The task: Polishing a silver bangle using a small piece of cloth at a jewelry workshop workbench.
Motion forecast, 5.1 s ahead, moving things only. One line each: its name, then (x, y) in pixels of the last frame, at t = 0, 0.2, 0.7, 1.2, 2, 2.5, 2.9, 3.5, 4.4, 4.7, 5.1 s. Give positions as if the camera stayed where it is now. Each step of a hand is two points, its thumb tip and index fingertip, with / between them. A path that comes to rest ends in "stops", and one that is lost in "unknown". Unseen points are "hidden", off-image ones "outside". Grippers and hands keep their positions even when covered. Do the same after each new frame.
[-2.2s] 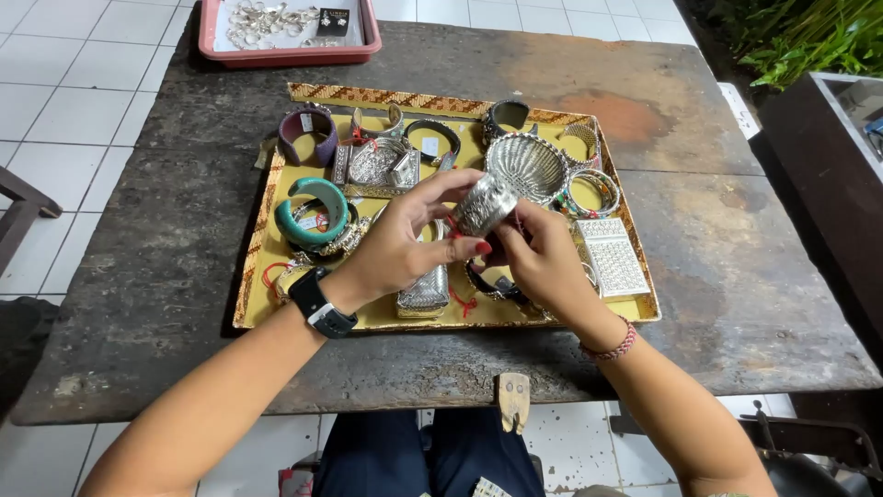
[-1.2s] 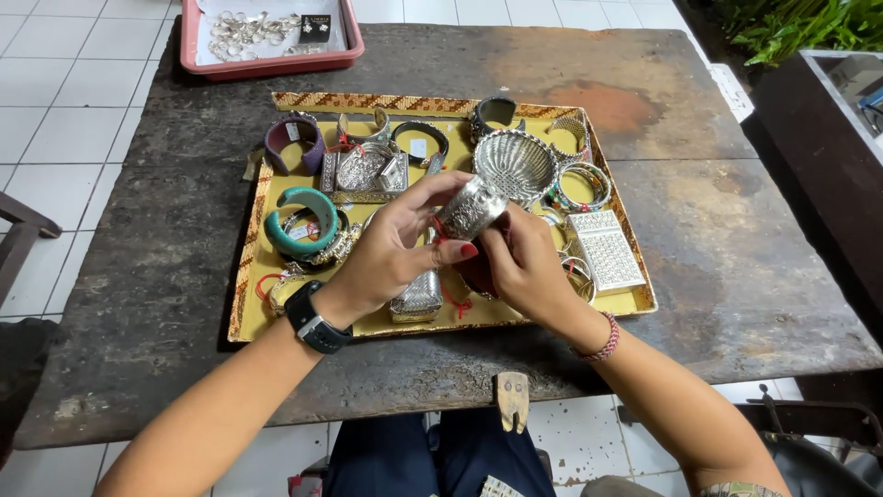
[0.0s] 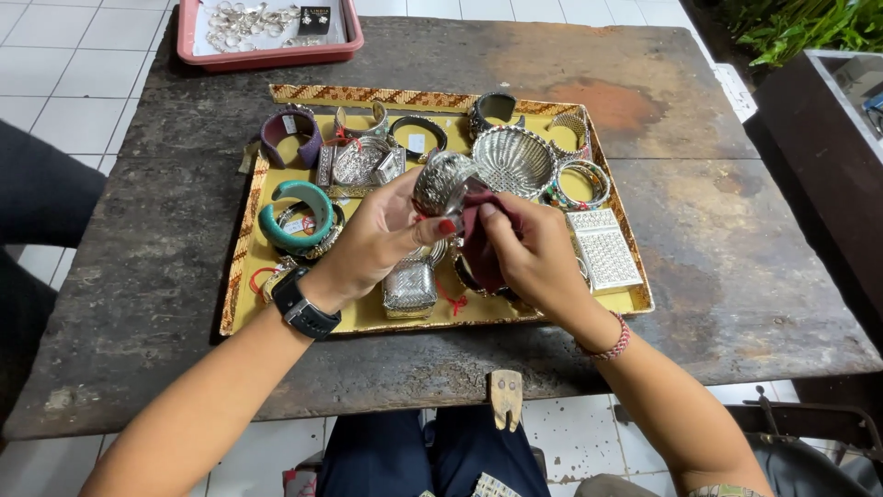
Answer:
wide engraved silver cuff bangle: (446, 184) (420, 153) (450, 187) (453, 199) (477, 246) (475, 233) (475, 237) (456, 200) (479, 221) (466, 205) (463, 198)
maroon polishing cloth: (481, 237) (526, 231) (539, 198) (532, 194) (486, 215) (483, 212) (483, 216) (487, 254) (486, 265) (490, 264) (486, 243)
left hand: (461, 233)/(469, 169) (417, 188)/(411, 129) (455, 239)/(441, 160) (416, 180)/(463, 216) (449, 218)/(494, 247) (446, 210)/(486, 231) (453, 214)/(489, 241) (427, 189)/(468, 212) (446, 199)/(484, 241) (431, 191)/(471, 222) (427, 191)/(478, 214)
right hand: (488, 207)/(476, 238) (543, 185)/(523, 182) (541, 170)/(531, 156) (531, 169)/(530, 156) (470, 216)/(477, 207) (468, 212)/(481, 202) (469, 207)/(482, 217) (482, 203)/(476, 195) (464, 207)/(484, 230) (496, 214)/(475, 202) (488, 205)/(480, 205)

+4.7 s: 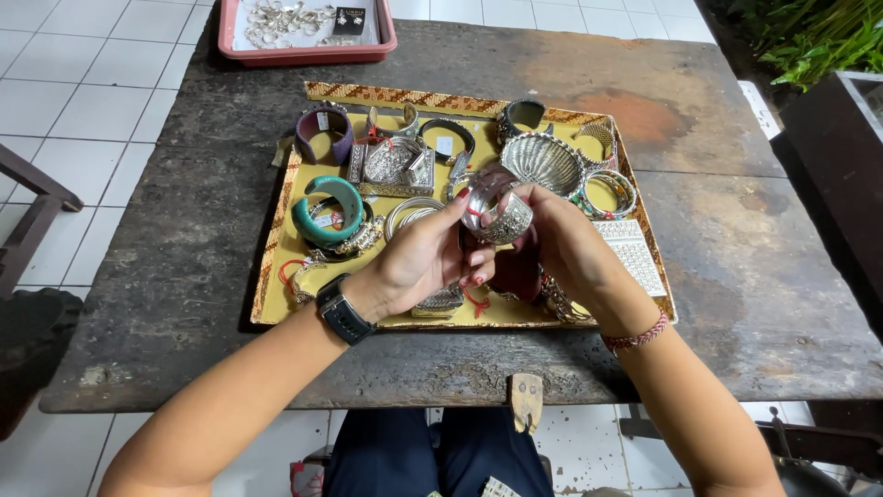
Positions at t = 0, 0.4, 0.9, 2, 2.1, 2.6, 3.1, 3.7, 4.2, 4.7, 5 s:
wide engraved silver cuff bangle: (495, 207) (492, 200) (505, 209) (512, 240) (512, 240) (516, 247) (506, 230) (521, 245) stops
maroon polishing cloth: (515, 266) (512, 245) (498, 216) (501, 223) (501, 224) (504, 229) (499, 222) (511, 238) (511, 231) (517, 229) (519, 234)
left hand: (462, 191)/(499, 223) (458, 191)/(505, 216) (472, 201)/(518, 237) (478, 210)/(500, 261) (480, 213)/(499, 260) (487, 217)/(502, 263) (478, 206)/(514, 252) (491, 218)/(531, 256) (490, 216)/(522, 258) (490, 219)/(514, 268) (492, 218)/(514, 266)
right hand: (524, 218)/(502, 205) (516, 208)/(509, 208) (505, 207)/(528, 199) (495, 213)/(516, 222) (501, 208)/(520, 225) (504, 211)/(516, 224) (503, 211)/(516, 218) (508, 206)/(521, 220) (512, 200)/(532, 213) (534, 190)/(531, 201) (526, 197)/(539, 210)

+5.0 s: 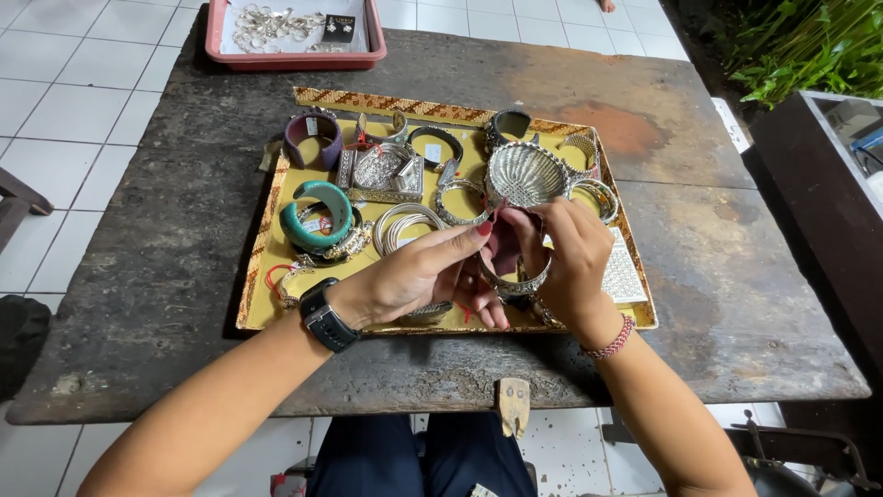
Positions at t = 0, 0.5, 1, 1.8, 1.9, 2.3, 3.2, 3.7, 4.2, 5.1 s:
wide engraved silver cuff bangle: (515, 251) (491, 199) (479, 191) (475, 198) (472, 200) (475, 201) (481, 208) (478, 201) (482, 200) (479, 220)
maroon polishing cloth: (508, 243) (551, 192) (532, 232) (486, 248) (494, 244) (488, 247) (511, 247) (569, 218) (563, 202) (531, 262)
left hand: (483, 227)/(503, 274) (480, 231)/(461, 210) (475, 230)/(456, 216) (464, 232)/(465, 233) (467, 235)/(467, 236) (471, 238)/(471, 238) (473, 243)/(473, 236) (473, 237)/(461, 236) (482, 241)/(471, 235) (488, 258)/(489, 258)
right hand: (515, 207)/(527, 219) (600, 160)/(579, 159) (543, 200)/(542, 179) (498, 217)/(504, 177) (511, 208)/(511, 180) (483, 226)/(509, 190) (517, 195)/(511, 185) (579, 187)/(564, 168) (592, 193)/(585, 182) (520, 259)/(521, 254)

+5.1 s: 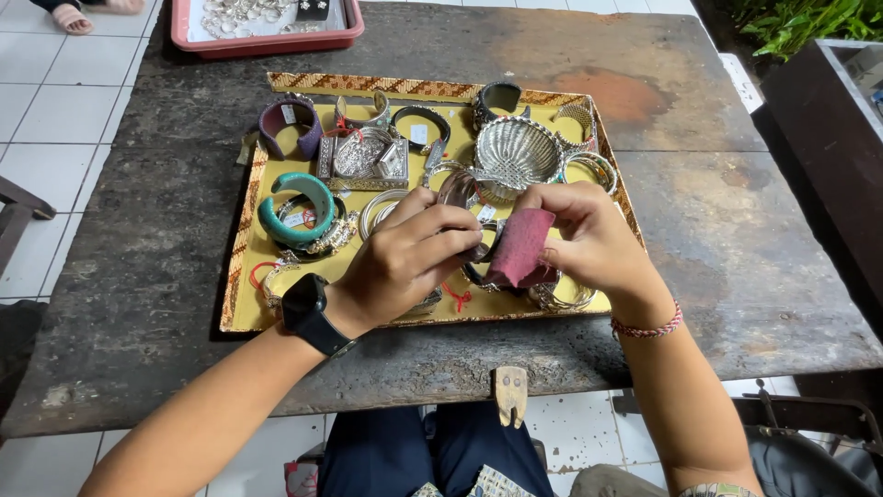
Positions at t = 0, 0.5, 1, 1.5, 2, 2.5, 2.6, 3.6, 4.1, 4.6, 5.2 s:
wide engraved silver cuff bangle: (464, 207) (470, 210) (476, 202) (453, 192) (468, 203) (466, 207) (464, 202) (463, 193) (457, 195) (463, 214) (469, 221)
maroon polishing cloth: (521, 248) (529, 251) (545, 181) (499, 217) (521, 212) (506, 234) (505, 229) (492, 230) (493, 226) (503, 226) (509, 228)
left hand: (475, 247)/(476, 247) (475, 253)/(479, 250) (476, 244)/(468, 239) (476, 235)/(443, 240) (477, 239)/(460, 229) (468, 244)/(460, 227) (466, 239)/(457, 224) (458, 237)/(462, 216) (457, 232)/(452, 214) (464, 242)/(477, 188) (465, 249)/(468, 197)
right hand: (508, 247)/(511, 241) (521, 246)/(518, 251) (557, 164)/(531, 186) (494, 209)/(487, 187) (509, 213)/(503, 186) (510, 214)/(497, 184) (499, 218)/(487, 181) (484, 222)/(485, 181) (486, 229)/(479, 177) (490, 204)/(477, 184) (495, 218)/(482, 208)

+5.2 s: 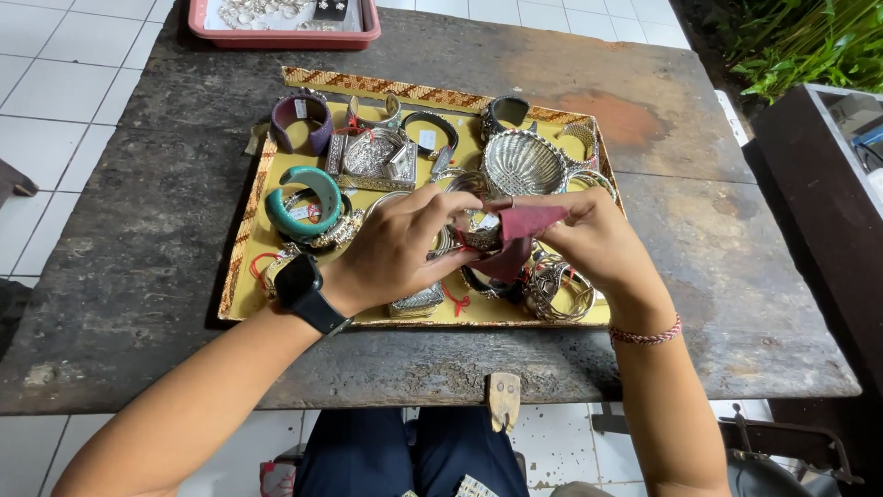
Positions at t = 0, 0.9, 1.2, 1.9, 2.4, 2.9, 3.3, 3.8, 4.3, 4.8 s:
wide engraved silver cuff bangle: (479, 225) (482, 217) (477, 230) (491, 220) (487, 218) (495, 219) (489, 203) (490, 201) (489, 189) (486, 189)
maroon polishing cloth: (517, 235) (516, 227) (502, 235) (533, 231) (529, 235) (535, 228) (523, 216) (529, 226) (532, 235) (529, 216)
left hand: (473, 252)/(481, 201) (475, 242)/(488, 199) (470, 251)/(487, 213) (474, 241)/(487, 199) (470, 243)/(488, 203) (471, 243)/(491, 200) (459, 234)/(493, 218) (467, 237)/(485, 211) (470, 223)/(483, 199) (471, 223)/(493, 194)
right hand: (505, 224)/(492, 213) (502, 212)/(504, 245) (489, 225)/(494, 239) (531, 220)/(535, 248) (518, 218)/(531, 247) (525, 215)/(523, 246) (495, 224)/(499, 226) (529, 199)/(511, 205) (526, 201)/(514, 193) (525, 198)/(513, 206)

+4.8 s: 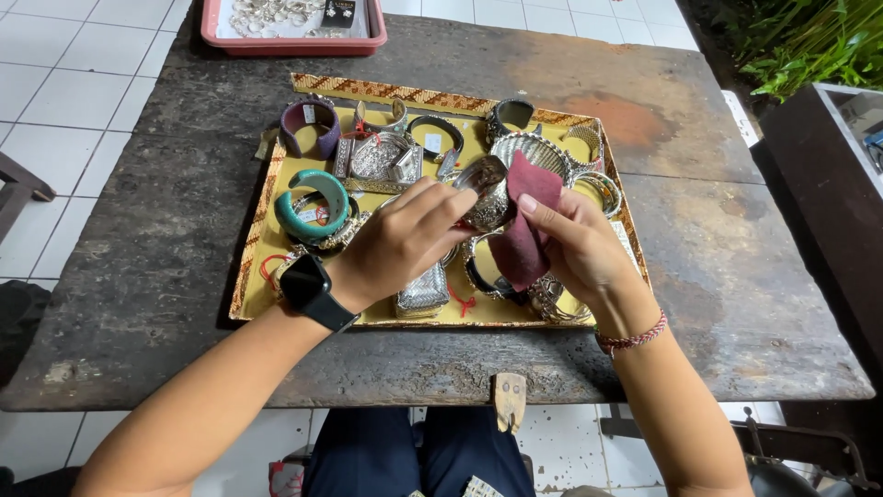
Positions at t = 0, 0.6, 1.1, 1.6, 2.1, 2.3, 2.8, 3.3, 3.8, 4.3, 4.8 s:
wide engraved silver cuff bangle: (483, 192) (485, 191) (486, 195) (484, 197) (478, 196) (475, 205) (446, 141) (470, 181) (466, 209) (471, 235) (470, 241)
maroon polishing cloth: (527, 218) (528, 226) (527, 231) (519, 237) (520, 239) (519, 237) (519, 226) (560, 202) (481, 239) (491, 265) (490, 266)
left hand: (468, 226)/(489, 197) (468, 228)/(494, 193) (467, 229)/(495, 193) (472, 230)/(491, 190) (460, 228)/(486, 195) (464, 233)/(494, 210) (423, 175)/(410, 120) (443, 181)/(464, 136) (441, 189)/(470, 162) (450, 219)/(481, 193) (443, 220)/(479, 204)
right hand: (523, 200)/(511, 208) (526, 199)/(512, 212) (528, 202)/(515, 220) (518, 195)/(499, 203) (519, 205)/(502, 220) (515, 199)/(495, 223) (530, 201)/(510, 199) (563, 177)/(555, 160) (472, 235)/(476, 222) (468, 232)/(483, 241) (476, 234)/(491, 245)

